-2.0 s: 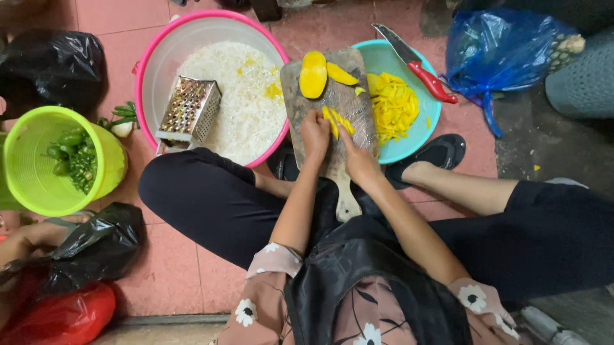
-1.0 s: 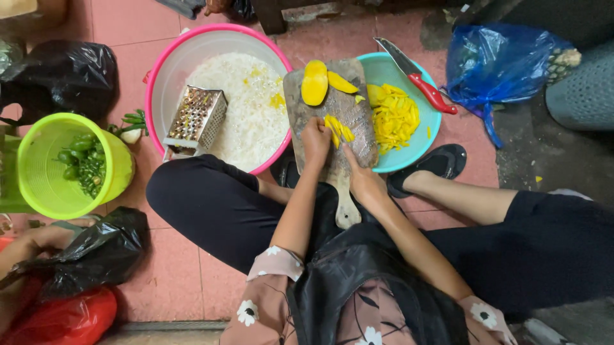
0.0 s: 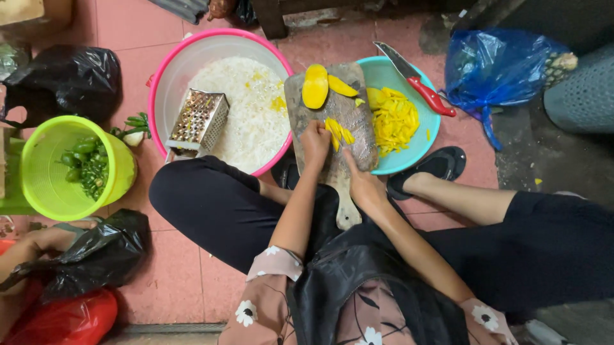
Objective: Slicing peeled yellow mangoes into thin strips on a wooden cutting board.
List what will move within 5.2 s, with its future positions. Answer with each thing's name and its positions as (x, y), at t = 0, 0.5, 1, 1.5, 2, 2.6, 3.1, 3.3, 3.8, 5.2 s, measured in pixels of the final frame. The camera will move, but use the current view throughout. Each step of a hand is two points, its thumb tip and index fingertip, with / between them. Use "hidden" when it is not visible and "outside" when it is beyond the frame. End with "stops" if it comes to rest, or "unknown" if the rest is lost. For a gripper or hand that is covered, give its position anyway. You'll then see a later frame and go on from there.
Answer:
steel knife with pale handle: (339, 140) (331, 131) (352, 160) (375, 122) (408, 115) (411, 124) (363, 127) (354, 138) (354, 142) (359, 145)
small sliced mango piece: (338, 132) (339, 128) (337, 131) (376, 111) hidden hidden hidden hidden hidden hidden
narrow mango wedge: (342, 86) (342, 86) (342, 86) (342, 86) (355, 72) (371, 54) (343, 138) stops
left hand: (320, 130)/(324, 128) (321, 129)/(325, 127) (320, 129)/(323, 128) (301, 122)/(298, 116) (359, 87)/(362, 84) (355, 59)/(351, 57) (337, 143)/(332, 141) (337, 140)/(328, 134) (343, 141)/(329, 132) (332, 138)/(332, 134)
right hand: (358, 179)/(348, 151) (350, 166)/(337, 137) (377, 202)/(365, 173) (384, 159)/(380, 132) (409, 146)/(413, 118) (406, 148)/(415, 123) (369, 164)/(368, 136) (368, 178)/(362, 149) (367, 178)/(361, 152) (370, 187)/(366, 160)

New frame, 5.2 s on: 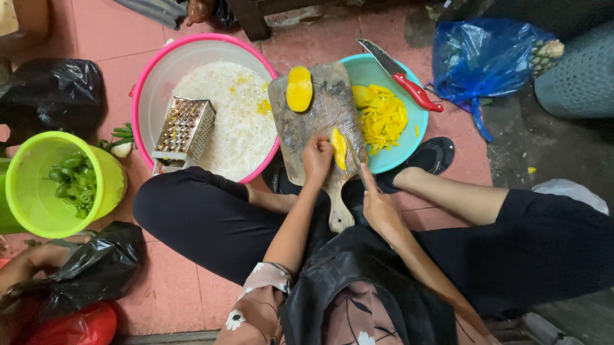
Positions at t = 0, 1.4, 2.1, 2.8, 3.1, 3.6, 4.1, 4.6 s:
steel knife with pale handle: (354, 152) (350, 143) (344, 139) (342, 132) (341, 123) (343, 125) (335, 117) (346, 137)
narrow mango wedge: (339, 148) (337, 140) (338, 135) (332, 127) (331, 119) stops
left hand: (326, 145)/(326, 141) (338, 162)/(332, 153) (341, 151)/(335, 137) (335, 146)/(328, 133) (335, 140)/(328, 128) (333, 136)/(325, 124) (336, 131)/(330, 119) (338, 133)/(332, 120)
right hand: (367, 195)/(362, 168) (356, 178)/(355, 154) (355, 175)/(349, 145) (357, 169)/(349, 140) (358, 161)/(347, 131) (361, 160)/(353, 133) (353, 153)/(340, 124) (367, 177)/(358, 146)

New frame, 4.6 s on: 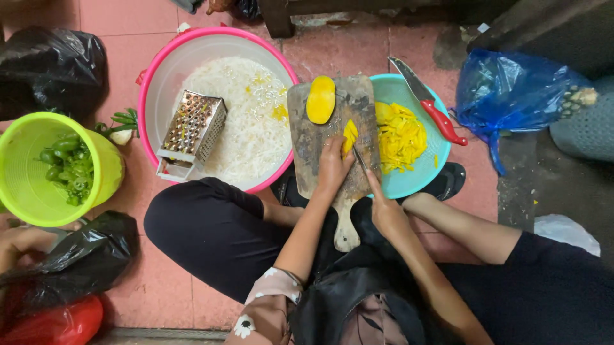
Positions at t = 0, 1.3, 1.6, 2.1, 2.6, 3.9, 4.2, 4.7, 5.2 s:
steel knife with pale handle: (360, 160) (357, 156) (344, 136) (363, 165) (344, 136) (357, 160) (352, 160) (356, 168) (350, 161)
left hand: (351, 154)/(346, 140) (347, 156)/(346, 144) (348, 154)/(346, 146) (348, 157)/(346, 147) (348, 158)/(346, 147) (344, 162)/(342, 152) (344, 162)/(342, 155) stops
right hand: (376, 203)/(371, 172) (374, 202)/(369, 171) (361, 180)/(353, 147) (376, 212)/(370, 184) (359, 179)/(352, 147) (378, 216)/(373, 187) (366, 204)/(360, 174) (373, 216)/(368, 185) (365, 205)/(359, 176)

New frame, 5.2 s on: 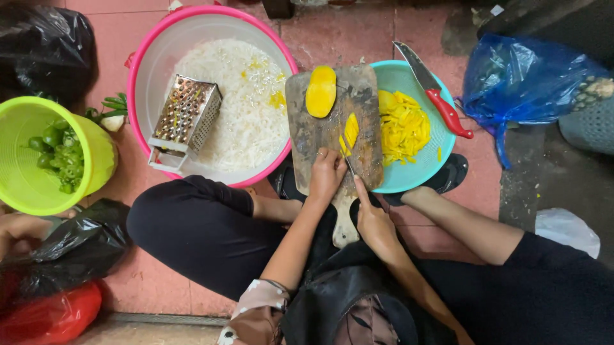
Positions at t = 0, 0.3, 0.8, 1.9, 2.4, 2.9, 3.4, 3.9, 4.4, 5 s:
steel knife with pale handle: (349, 164) (350, 168) (392, 184) (357, 137) (361, 146) (393, 136) (380, 173) (384, 146) (371, 149) (356, 145)
large oval mango piece: (321, 92) (321, 92) (321, 92) (321, 92) (321, 92) (321, 92) (319, 99) (336, 134) (343, 135) (350, 133)
left hand: (342, 163)/(340, 161) (342, 162)/(339, 160) (353, 135)/(345, 119) (351, 140)/(347, 133) (333, 116)/(332, 108) (294, 113)/(290, 103) (319, 91)/(303, 67) (327, 122)/(320, 112) (336, 130)/(321, 116) (339, 125)/(330, 117)
right hand: (363, 209)/(358, 179) (369, 215)/(361, 185) (396, 215)/(399, 184) (366, 184)/(366, 149) (362, 188)/(363, 159) (391, 169)/(410, 147) (381, 199)/(395, 174) (380, 182)/(391, 161) (375, 179)/(380, 175) (373, 177)/(374, 166)

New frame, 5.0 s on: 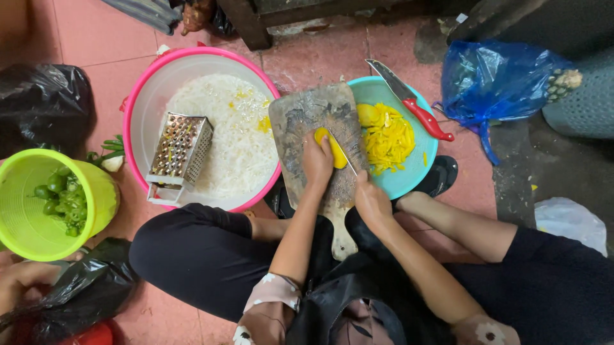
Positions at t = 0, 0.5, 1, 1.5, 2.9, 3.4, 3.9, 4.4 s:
steel knife with pale handle: (345, 156) (347, 160) (359, 179) (348, 156) (350, 165) (355, 157) stops
right hand: (365, 185)/(365, 174) (364, 190)/(366, 183) (379, 212)/(384, 208) (363, 183)/(368, 183) (364, 197)/(370, 198) stops

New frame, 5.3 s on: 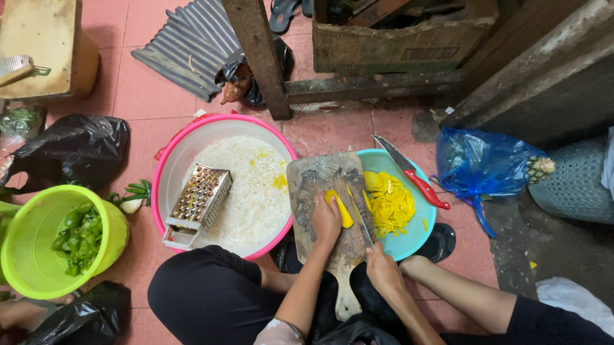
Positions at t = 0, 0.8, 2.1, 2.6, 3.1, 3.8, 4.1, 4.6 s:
steel knife with pale handle: (360, 218) (359, 218) (365, 242) (353, 223) (361, 237) (359, 241) (378, 221) (393, 219)
right hand: (370, 253)/(375, 253) (369, 254)/(375, 253) (376, 274)/(383, 271) (365, 249)/(368, 243) (370, 266)/(376, 266) (372, 273)/(376, 268) (380, 242)/(382, 250) (398, 253)/(401, 238)

